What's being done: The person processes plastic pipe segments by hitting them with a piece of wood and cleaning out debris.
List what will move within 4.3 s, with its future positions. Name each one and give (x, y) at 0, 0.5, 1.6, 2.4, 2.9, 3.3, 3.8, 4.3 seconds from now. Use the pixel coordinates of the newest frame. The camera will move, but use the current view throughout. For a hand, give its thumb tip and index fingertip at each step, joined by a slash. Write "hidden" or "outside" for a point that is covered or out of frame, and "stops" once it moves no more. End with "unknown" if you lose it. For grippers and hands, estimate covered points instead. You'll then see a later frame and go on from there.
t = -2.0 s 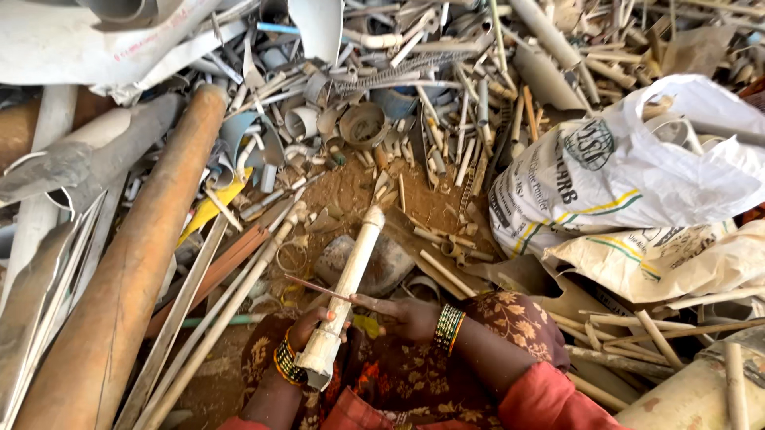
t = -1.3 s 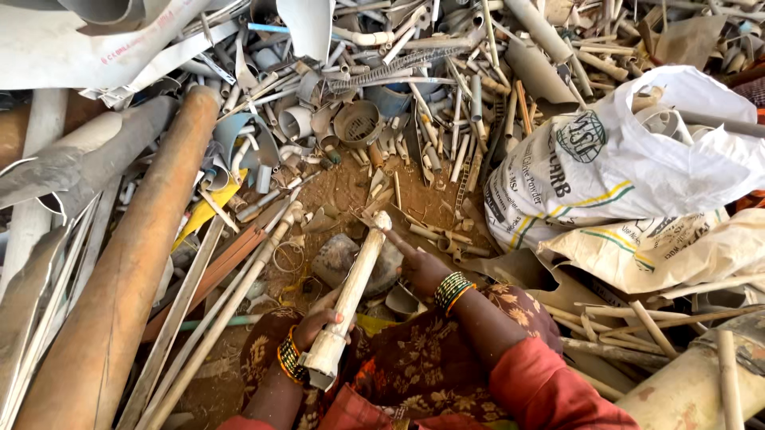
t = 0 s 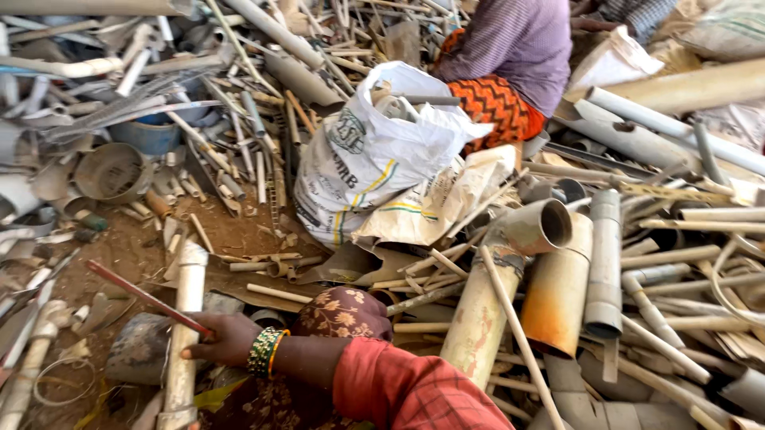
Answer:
short white plastic pipe with end fittings: (183, 340) (185, 343) (160, 337) (169, 342) (181, 329) (173, 326) (196, 285) (194, 318)
left hand: (200, 385)/(185, 362) (197, 399)/(179, 373) (175, 418)/(168, 385) (171, 409)/(180, 366) (206, 400)/(185, 370) (200, 390)/(180, 367) (213, 369)/(187, 333) (203, 401)/(177, 371)
right hand: (182, 357)/(176, 317) (183, 361)/(174, 323) (226, 359)/(228, 344) (230, 348)/(248, 345) (247, 352)/(247, 343) (229, 361)/(231, 355) (264, 311)/(245, 315) (267, 316)/(263, 314)

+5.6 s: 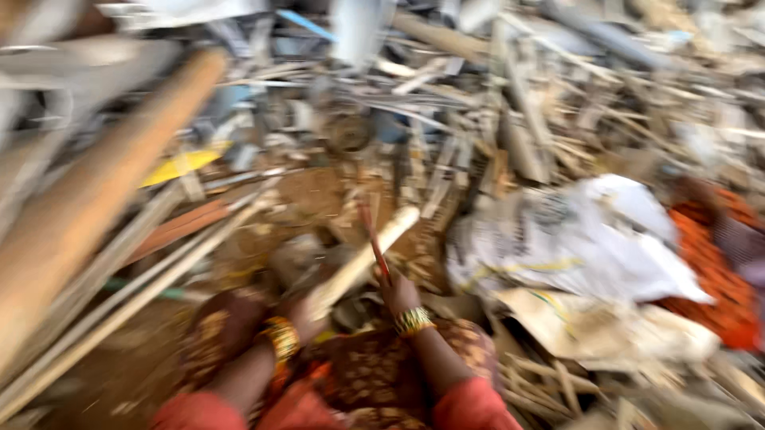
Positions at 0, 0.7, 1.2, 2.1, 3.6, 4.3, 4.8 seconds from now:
short white plastic pipe with end fittings: (361, 260) (349, 258) (356, 257) (350, 268) (367, 272) (305, 306) (308, 300)
long flat red striking tool: (375, 247) (379, 230) hidden hidden (435, 227) (374, 241) (331, 251)
left hand: (328, 318)/(325, 283) (317, 323)/(314, 293) (318, 317)/(311, 283) (311, 308)/(335, 282) (329, 335)/(339, 280) (319, 301)/(310, 267) (316, 297)/(315, 265)
right hand: (378, 272)/(385, 279) (375, 264)/(381, 256) (399, 269)/(394, 252) (375, 278)/(378, 286) (395, 248)/(395, 250) (313, 342)/(296, 320) (374, 287)/(362, 261)

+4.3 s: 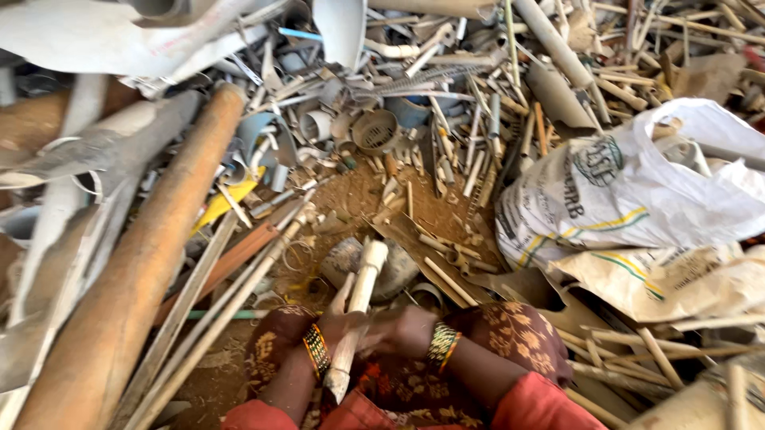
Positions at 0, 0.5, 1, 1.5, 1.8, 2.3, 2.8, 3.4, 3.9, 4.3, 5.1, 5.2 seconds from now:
short white plastic pipe with end fittings: (356, 318) (357, 312) (362, 319) (362, 316) (359, 311) (382, 305) (389, 311) (387, 315) (395, 309) (395, 307) (393, 311) (391, 311)
long flat red striking tool: (411, 244) (371, 261) (370, 262) (369, 264) (382, 262) (383, 247) (397, 255) stops
left hand: (368, 312)/(356, 278) (363, 310)/(359, 276) (371, 317)/(369, 283) (375, 316)/(366, 276) (375, 313)/(362, 273) (400, 305)/(381, 272) (405, 313)/(390, 273) (400, 316)/(384, 277) (408, 309)/(389, 279) (407, 315)/(391, 277) (402, 321)/(388, 277) (401, 321)/(389, 277)
right hand: (366, 354)/(347, 334) (420, 291)/(403, 265) (409, 291)/(400, 278) (414, 292)/(387, 267) (407, 291)/(398, 268) (423, 276)/(413, 258) (432, 276)/(415, 256) (422, 277)/(413, 256) (429, 274)/(410, 254) (430, 275)/(409, 254) (422, 274)/(410, 252) (419, 273)/(410, 250)

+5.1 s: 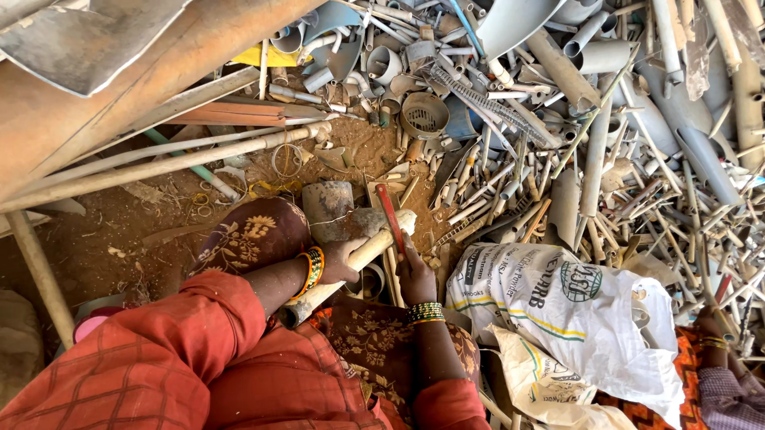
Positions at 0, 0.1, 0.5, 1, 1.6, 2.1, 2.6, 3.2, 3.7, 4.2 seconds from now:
long flat red striking tool: (393, 223) (395, 221) (381, 224) (389, 219) (387, 223) (389, 222) (379, 215) (369, 225) (391, 226) (382, 222)
right hand: (401, 256)/(405, 232) (401, 254)/(407, 231) (390, 258)/(392, 248) (403, 258)/(402, 235) (407, 262)/(402, 230) (396, 257)/(399, 238) (393, 252)/(395, 231) (391, 251)/(391, 230) (402, 258)/(395, 228) (394, 258)/(393, 242)

